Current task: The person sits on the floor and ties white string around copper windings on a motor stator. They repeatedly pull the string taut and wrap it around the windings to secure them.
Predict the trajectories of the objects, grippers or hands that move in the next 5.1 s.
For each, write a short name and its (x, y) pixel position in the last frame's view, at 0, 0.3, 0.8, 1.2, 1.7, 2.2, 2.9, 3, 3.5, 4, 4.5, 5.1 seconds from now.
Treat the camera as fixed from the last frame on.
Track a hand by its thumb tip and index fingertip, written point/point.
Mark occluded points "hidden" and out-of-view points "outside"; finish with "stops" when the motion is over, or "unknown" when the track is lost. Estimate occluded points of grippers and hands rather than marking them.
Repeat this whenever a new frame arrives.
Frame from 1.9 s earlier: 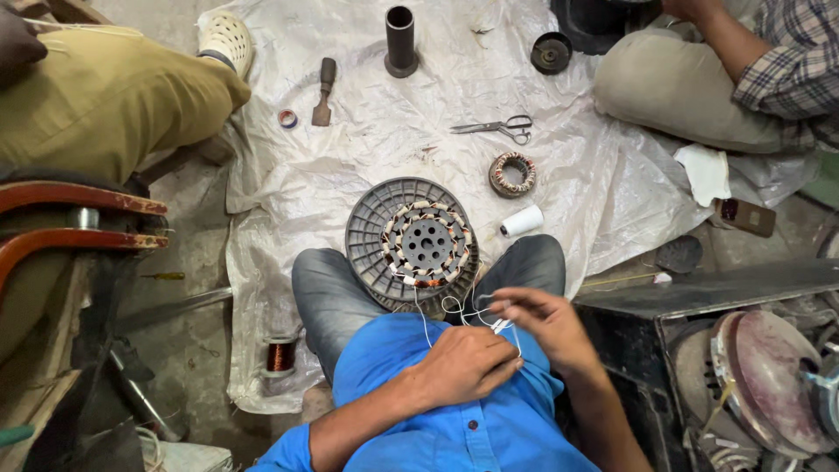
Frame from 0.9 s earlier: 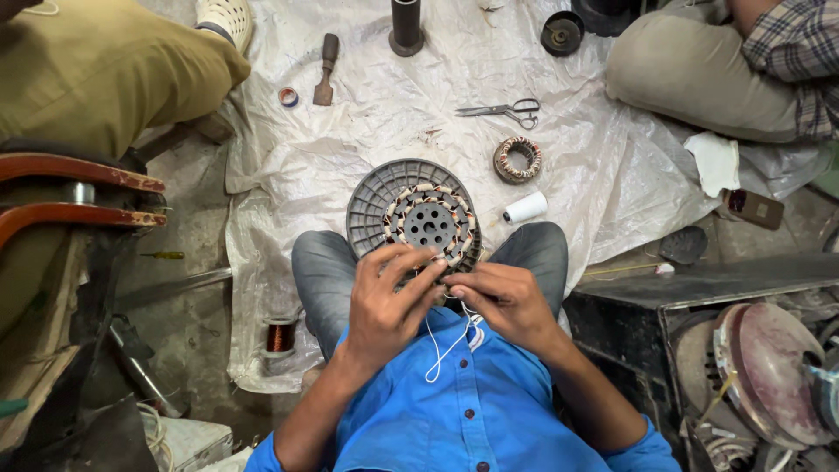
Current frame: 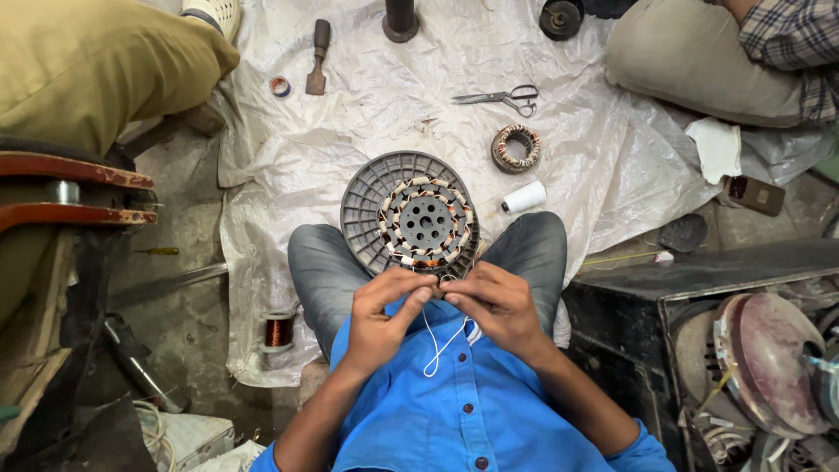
white string: (439, 341) (438, 342) (443, 334) (441, 335) (439, 338) (439, 339) (445, 324) (445, 326) (449, 320) (447, 323) (427, 324) (469, 320)
left hand: (428, 292)/(432, 277) (431, 310)/(434, 301) (397, 278)/(392, 267) (402, 279)/(396, 268) (402, 278)/(397, 270) (402, 278)/(397, 269) (411, 275)/(400, 268) (412, 275)/(401, 269) (412, 275)/(396, 269) (410, 273)/(402, 269) (391, 363)/(384, 364) (439, 349)/(424, 335)
right hand: (449, 299)/(446, 283) (457, 301)/(451, 284) (458, 265)/(457, 259) (451, 250)/(452, 246) (449, 255)/(450, 252) (450, 261)/(451, 258) (447, 241)/(447, 239) (446, 241)/(446, 239) (448, 248)/(448, 250) (436, 245)/(438, 236) (427, 315)/(417, 285) (726, 239)/(704, 239)

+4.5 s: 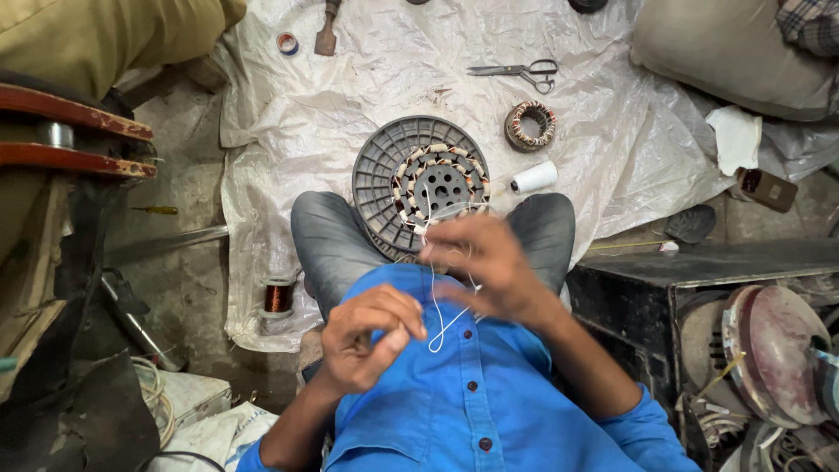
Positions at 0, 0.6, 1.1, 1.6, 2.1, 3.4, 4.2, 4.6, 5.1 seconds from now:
white string: (439, 295) (480, 294) (462, 270) (466, 332) (475, 324) (465, 375) (460, 352) stops
left hand: (401, 333)/(394, 333) (448, 321)/(434, 306) (463, 338)/(459, 325) (434, 372)/(423, 358) (439, 360)/(424, 349) (446, 337)/(439, 308) (417, 240)/(425, 221) (421, 240)/(428, 227) (418, 239)/(419, 222)
right hand: (438, 287)/(430, 255) (755, 223)/(732, 222) (492, 352)/(480, 317) (651, 191)/(677, 177) (719, 186)/(714, 185) (432, 276)/(420, 272) (427, 290)/(413, 283) (423, 291)/(411, 285) (420, 299)/(407, 288)

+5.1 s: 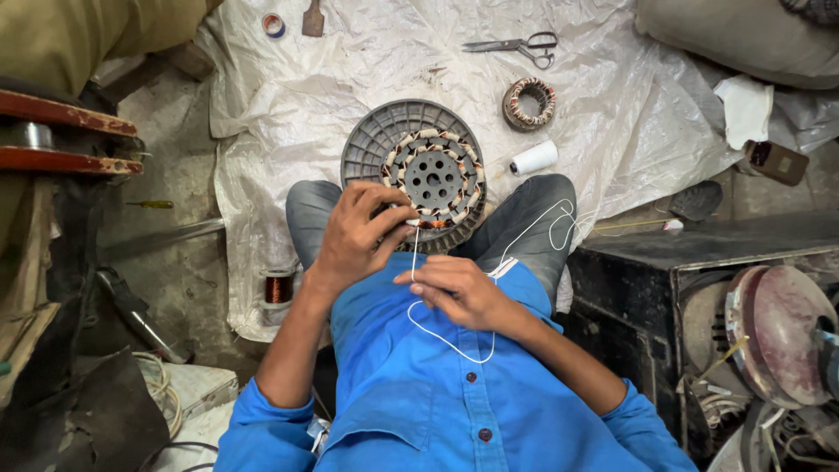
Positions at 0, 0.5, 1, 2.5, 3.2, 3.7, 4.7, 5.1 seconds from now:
white string: (452, 346) (451, 345) (449, 344) (488, 268) (543, 244) (564, 276) (518, 230) (529, 254)
left hand: (410, 231)/(410, 214) (413, 230)/(408, 221) (408, 231)/(413, 224) (445, 294)/(453, 282) (494, 276)/(495, 246) (511, 315)/(511, 300) (519, 270)/(522, 258) (524, 277)/(523, 231)
right hand: (414, 292)/(400, 282) (412, 289)/(403, 278) (410, 292)/(398, 278) (512, 267)/(515, 257) (675, 223)/(663, 172) (767, 164)/(751, 145) (526, 303)/(510, 226) (620, 204)/(607, 164)

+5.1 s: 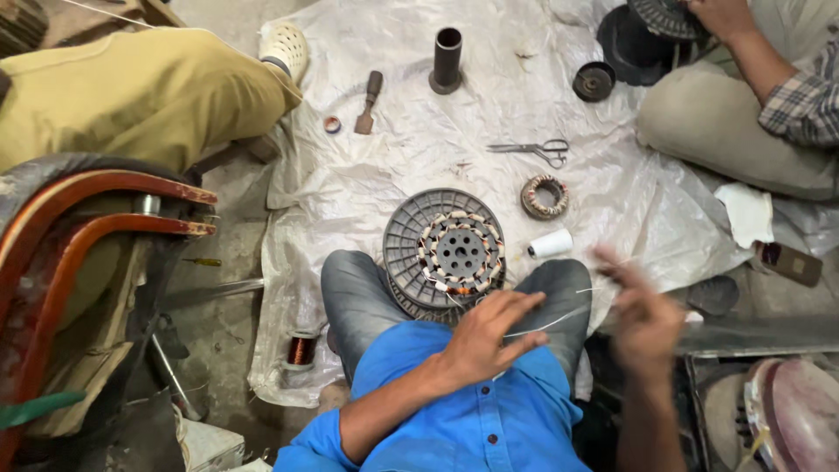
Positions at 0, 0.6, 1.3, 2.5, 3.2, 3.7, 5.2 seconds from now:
white string: (544, 325) (570, 348) (563, 325) (535, 343) (485, 321) (485, 322) (483, 315)
left hand: (540, 346)/(538, 304) (543, 352)/(548, 313) (547, 345)/(547, 309) (540, 369)/(532, 364) (471, 317)/(472, 304) (459, 316)/(454, 312) (441, 305)/(427, 295)
right hand: (621, 285)/(609, 251) (667, 274)/(637, 278) (622, 288)/(607, 259) (611, 276)/(605, 260) (496, 322)/(497, 309) (484, 334)/(492, 300) (477, 267)/(477, 264)

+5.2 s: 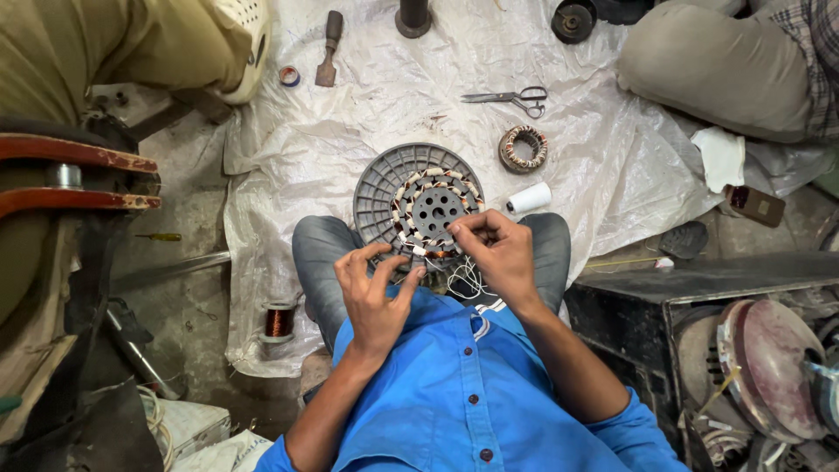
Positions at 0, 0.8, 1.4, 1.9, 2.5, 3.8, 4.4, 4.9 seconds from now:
left hand: (419, 271)/(403, 262) (423, 269)/(406, 259) (421, 268)/(406, 256) (441, 282)/(437, 265) (407, 273)/(406, 254) (409, 266)/(406, 256) (423, 267)/(409, 258) (421, 307)/(411, 307)
right hand: (455, 229)/(455, 225) (455, 230)/(458, 228) (448, 244)/(446, 228) (451, 275)/(457, 262) (459, 267)/(464, 257) (466, 239)/(469, 238) (455, 233)/(455, 231) (449, 245)/(455, 228)

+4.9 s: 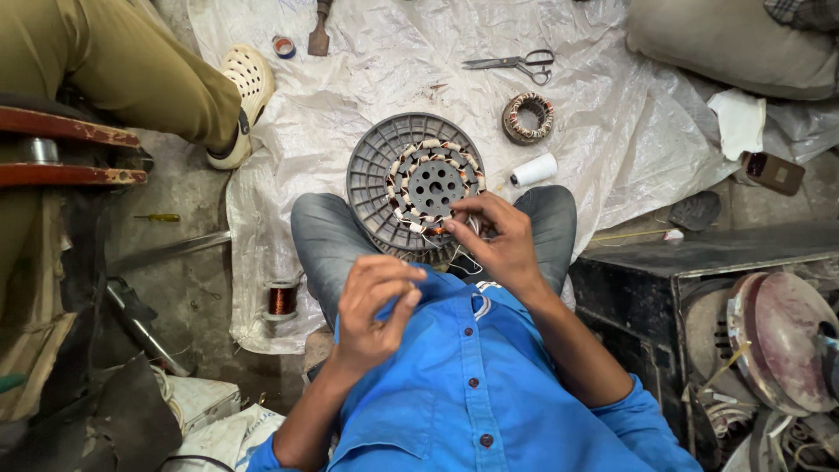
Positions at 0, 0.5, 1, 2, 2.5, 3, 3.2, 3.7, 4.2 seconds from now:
white string: (456, 256) (458, 238) (456, 245) (458, 267) (491, 279) (461, 323) (484, 292) (461, 315) (509, 296)
left hand: (418, 287)/(408, 287) (431, 325)/(418, 316) (415, 244)/(409, 215) (431, 314)/(435, 304) (438, 319)/(428, 308) (452, 333)/(448, 322) (433, 331)/(423, 319) (430, 360)/(430, 348) (404, 349)/(398, 339)
right hand: (448, 222)/(454, 204) (427, 286)/(418, 274) (403, 295)/(394, 295) (576, 221)/(590, 176) (722, 171)/(708, 170) (499, 346)/(492, 329) (687, 215)/(672, 223) (510, 325)/(496, 272) (819, 173)/(796, 177)

